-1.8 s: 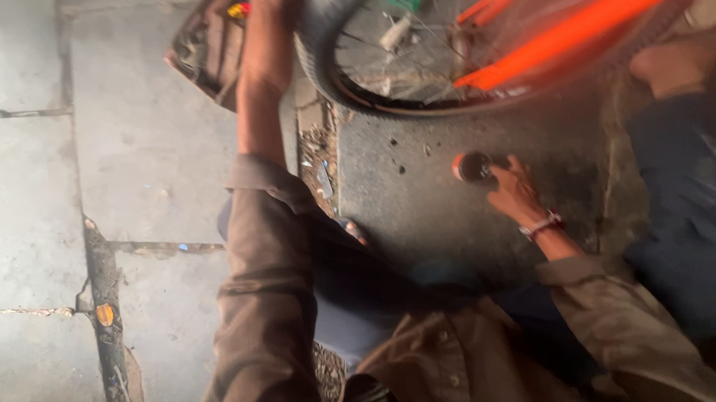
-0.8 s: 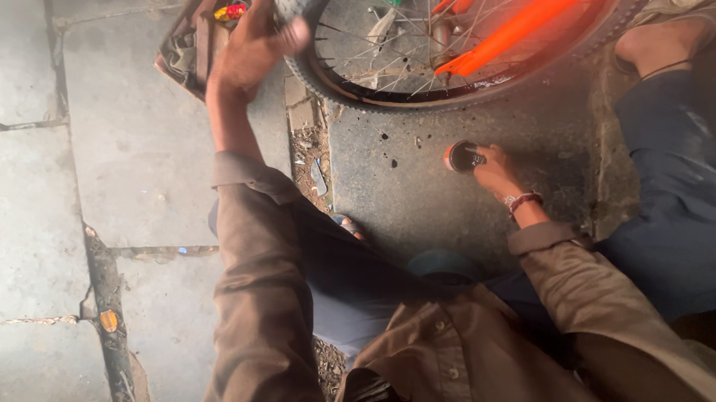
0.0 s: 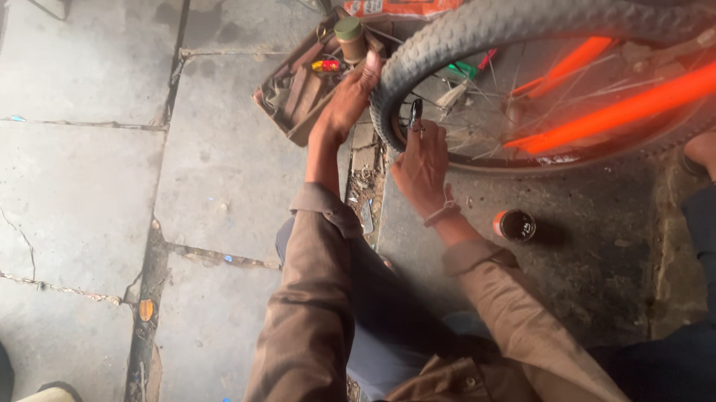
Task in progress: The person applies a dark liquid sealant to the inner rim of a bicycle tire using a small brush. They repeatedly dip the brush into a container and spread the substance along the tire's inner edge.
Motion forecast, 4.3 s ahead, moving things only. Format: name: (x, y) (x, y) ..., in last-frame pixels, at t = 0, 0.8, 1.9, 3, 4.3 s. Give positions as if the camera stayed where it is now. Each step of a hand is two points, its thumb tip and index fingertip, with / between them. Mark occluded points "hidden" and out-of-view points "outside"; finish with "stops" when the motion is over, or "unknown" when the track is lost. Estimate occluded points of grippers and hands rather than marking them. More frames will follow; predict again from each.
left hand: (372, 61)/(373, 59) (379, 60)/(377, 59) (382, 64)/(379, 63) (418, 87)/(410, 45) (370, 44)/(398, 51)
right hand: (410, 153)/(415, 120) (412, 140)/(423, 107) (412, 158)/(404, 127) (521, 248)/(518, 230) (414, 149)/(423, 111)

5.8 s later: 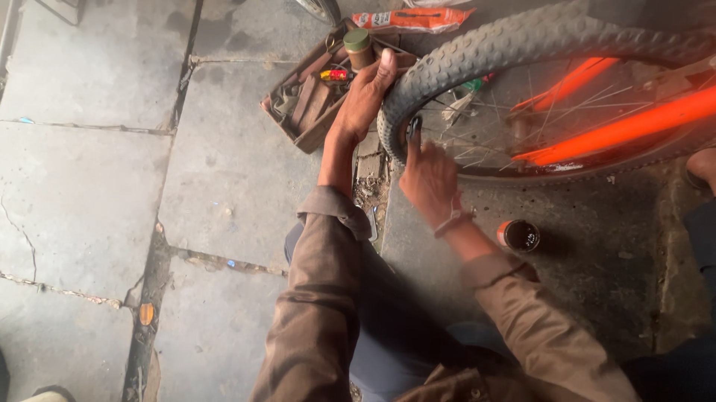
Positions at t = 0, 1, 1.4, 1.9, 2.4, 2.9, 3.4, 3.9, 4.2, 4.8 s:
left hand: (386, 56)/(410, 63) (380, 53)/(408, 54) (377, 54)/(406, 57) (379, 53)/(409, 54) (380, 54)/(410, 55) (382, 62)/(404, 55) (396, 132)/(392, 92) (407, 100)/(400, 78) (401, 83)/(397, 80) (399, 79)/(394, 74)
right hand: (411, 169)/(416, 132) (396, 169)/(402, 166) (392, 162)/(399, 145) (413, 179)/(414, 144) (415, 178)/(408, 147) (428, 197)/(417, 167) (529, 258)/(529, 233) (504, 252)/(511, 235) (510, 250)/(516, 229) (415, 162)/(415, 129)

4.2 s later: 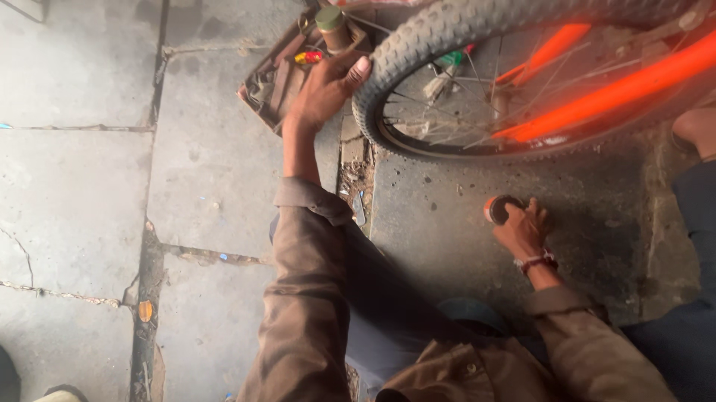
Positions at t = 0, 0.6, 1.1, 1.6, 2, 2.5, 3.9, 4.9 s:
bicycle wheel with knobby tire: (509, 80) (504, 77) (494, 78) (497, 76) (495, 78) (493, 77) (493, 77) (503, 96)
left hand: (369, 62)/(368, 59) (367, 57)/(365, 52) (370, 55)/(366, 75) (371, 56)/(373, 65) (373, 55)/(373, 50) (373, 54)/(375, 53) (377, 55)/(378, 52) (361, 58)/(364, 71)
right hand: (499, 225)/(504, 205) (395, 144)/(390, 109) (402, 151)/(398, 121) (409, 159)/(401, 140) (424, 170)/(404, 148) (432, 161)/(405, 146) (407, 164)/(397, 138) (388, 179)/(428, 161)

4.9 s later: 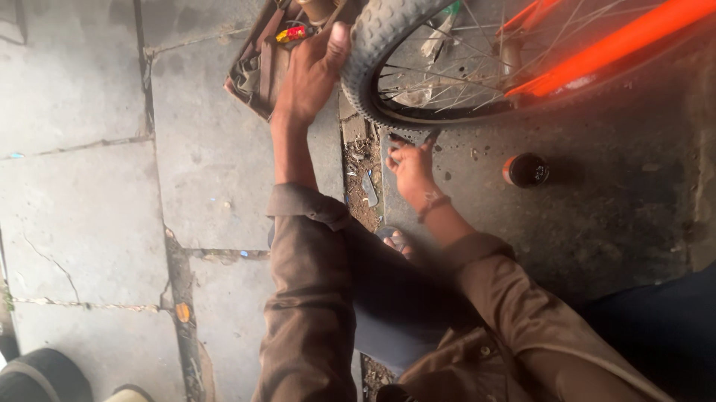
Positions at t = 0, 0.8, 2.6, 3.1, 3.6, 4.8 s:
right hand: (395, 155)/(436, 128) (358, 132)/(373, 127) (403, 172)/(413, 145) (403, 155)/(407, 142) (380, 145)/(408, 116) (354, 115)/(362, 102)

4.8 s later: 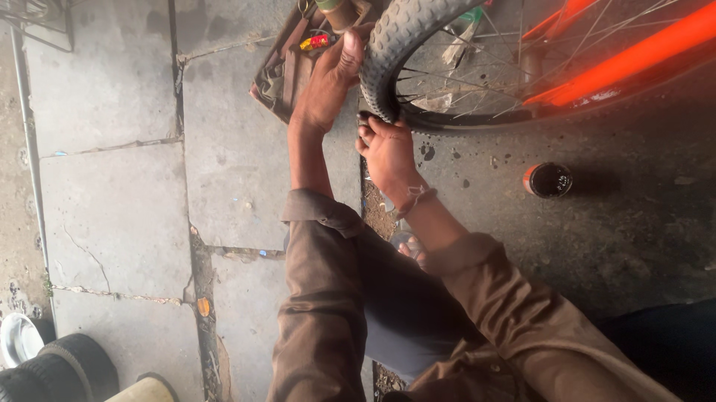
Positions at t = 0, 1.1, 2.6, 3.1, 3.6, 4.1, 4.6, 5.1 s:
left hand: (349, 38)/(371, 28) (336, 36)/(367, 28) (368, 51)/(368, 42) (373, 63)/(368, 69) unknown
right hand: (373, 122)/(380, 109) (376, 133)/(387, 103) (440, 197)/(445, 165) (435, 194)/(427, 161) (437, 175)/(435, 154) (420, 148)/(460, 128) (397, 150)/(431, 125) (396, 151)/(431, 127)

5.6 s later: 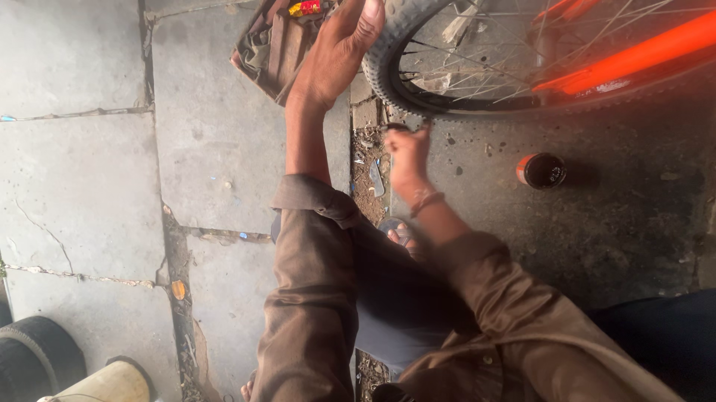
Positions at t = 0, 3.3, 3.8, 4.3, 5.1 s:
left hand: (376, 7)/outside (380, 38)/(376, 30) (379, 10)/outside (378, 8)/outside (381, 5)/outside
right hand: (388, 134)/(424, 104) (451, 146)/(472, 125) (428, 125)/(467, 115) (422, 131)/(466, 114) (368, 135)/(416, 112)

